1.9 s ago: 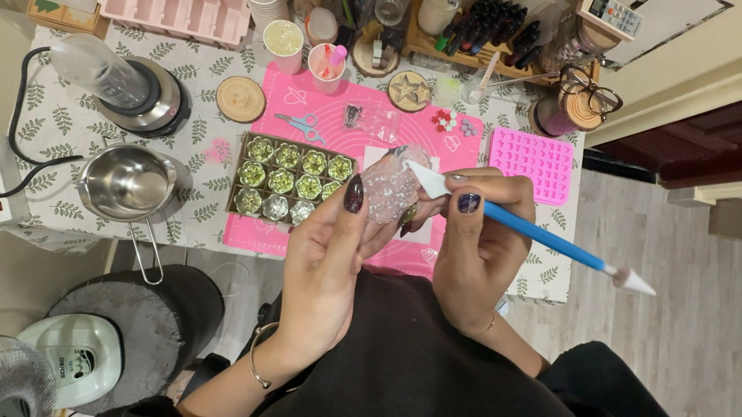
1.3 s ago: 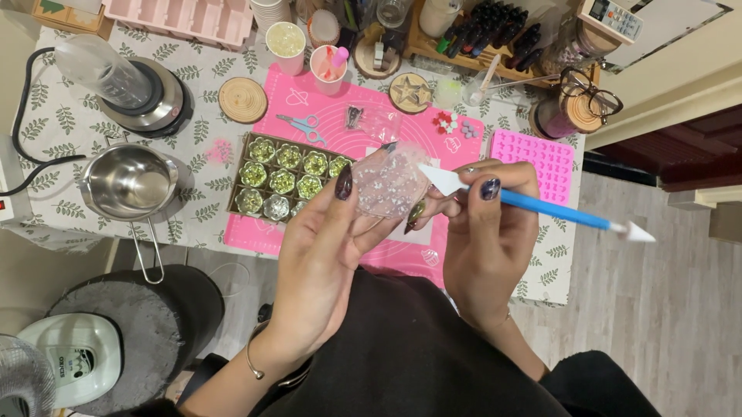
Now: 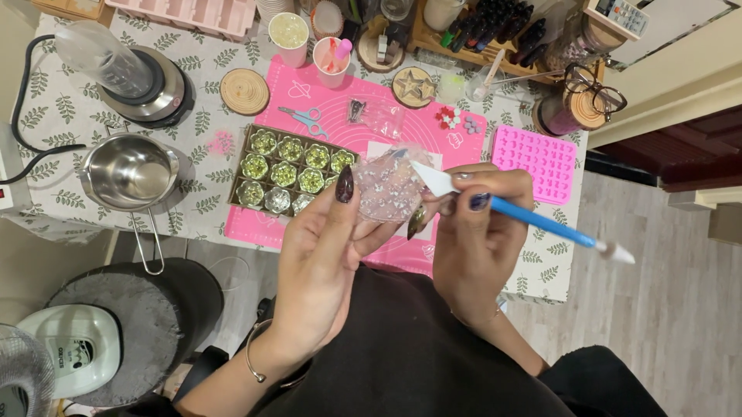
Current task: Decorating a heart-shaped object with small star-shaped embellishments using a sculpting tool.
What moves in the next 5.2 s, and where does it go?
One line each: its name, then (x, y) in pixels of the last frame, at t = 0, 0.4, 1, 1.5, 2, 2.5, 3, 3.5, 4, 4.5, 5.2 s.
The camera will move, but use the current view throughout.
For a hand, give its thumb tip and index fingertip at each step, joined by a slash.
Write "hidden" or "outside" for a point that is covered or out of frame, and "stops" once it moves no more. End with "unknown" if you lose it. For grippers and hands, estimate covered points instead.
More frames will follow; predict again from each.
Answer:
blue sculpting tool with white tips: (524, 215) (557, 231) (532, 196) (564, 240) (563, 237) (553, 226) (526, 220) (532, 212) (539, 232) (552, 211) (549, 216)
left hand: (345, 194)/(385, 176) (344, 194)/(385, 168) (345, 189)/(386, 165) (339, 192)/(375, 158) (341, 191)/(377, 159) (342, 191)/(376, 168) (344, 187)/(382, 170) (341, 178)/(382, 162) (340, 182)/(382, 158) (344, 190)/(381, 162) (343, 184)/(384, 170)
right hand: (475, 192)/(471, 185) (496, 201)/(483, 197) (497, 182)/(482, 196) (488, 207)/(478, 208) (485, 200)/(481, 203) (470, 191)/(466, 197) (474, 195)/(466, 194) (484, 190)/(472, 192) (480, 201)/(477, 195) (491, 188)/(480, 193) (497, 199)/(481, 196)

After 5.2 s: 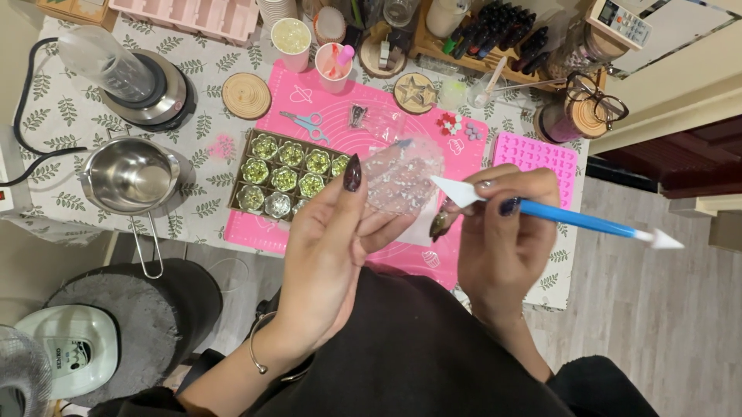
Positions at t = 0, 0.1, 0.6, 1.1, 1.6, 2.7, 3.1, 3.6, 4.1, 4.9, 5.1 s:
clear plastic bag of small embellishments: (401, 175) (396, 170) (393, 169) (395, 173) (390, 171) (386, 160) (390, 159) (389, 158) (389, 159) (395, 159) (388, 156)
blue sculpting tool with white tips: (556, 214) (575, 218) (567, 237) (560, 201) (523, 188) (538, 252) (502, 284) (547, 263) (538, 256) (519, 261) (535, 253)
left hand: (351, 181)/(391, 168) (347, 180)/(383, 159) (345, 180)/(381, 159) (350, 181)/(385, 183) (346, 176)/(385, 163) (342, 176)/(375, 161) (342, 181)/(371, 173) (338, 174)/(374, 161) (346, 184)/(374, 160) (342, 179)/(370, 179) (337, 171)/(374, 153)
right hand: (505, 197)/(488, 194) (511, 197)/(496, 197) (472, 210)/(467, 212) (480, 191)/(473, 195) (467, 183)/(455, 189) (458, 204)/(461, 200) (443, 228)/(457, 213) (470, 228)/(475, 218) (456, 213)/(456, 207) (470, 241)/(468, 224) (473, 230)/(472, 213)

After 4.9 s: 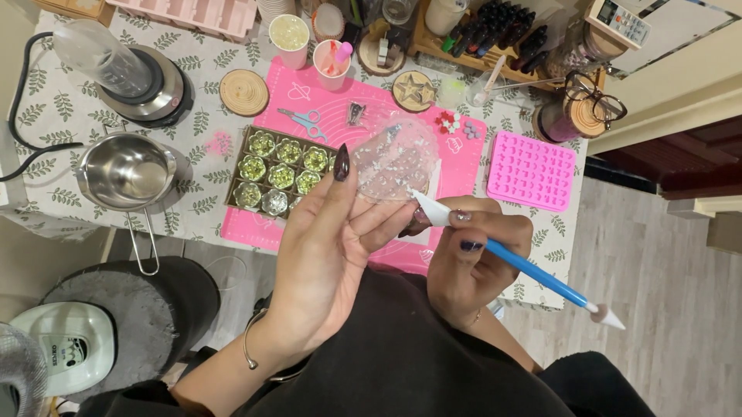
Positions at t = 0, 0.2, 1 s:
blue sculpting tool with white tips: (518, 262) (535, 254) (491, 208)
left hand: (342, 179)/(370, 178) (336, 170)/(373, 153) (342, 176)/(375, 159)
right hand: (470, 242)/(467, 224) (473, 230)/(471, 213) (465, 198)/(447, 202)

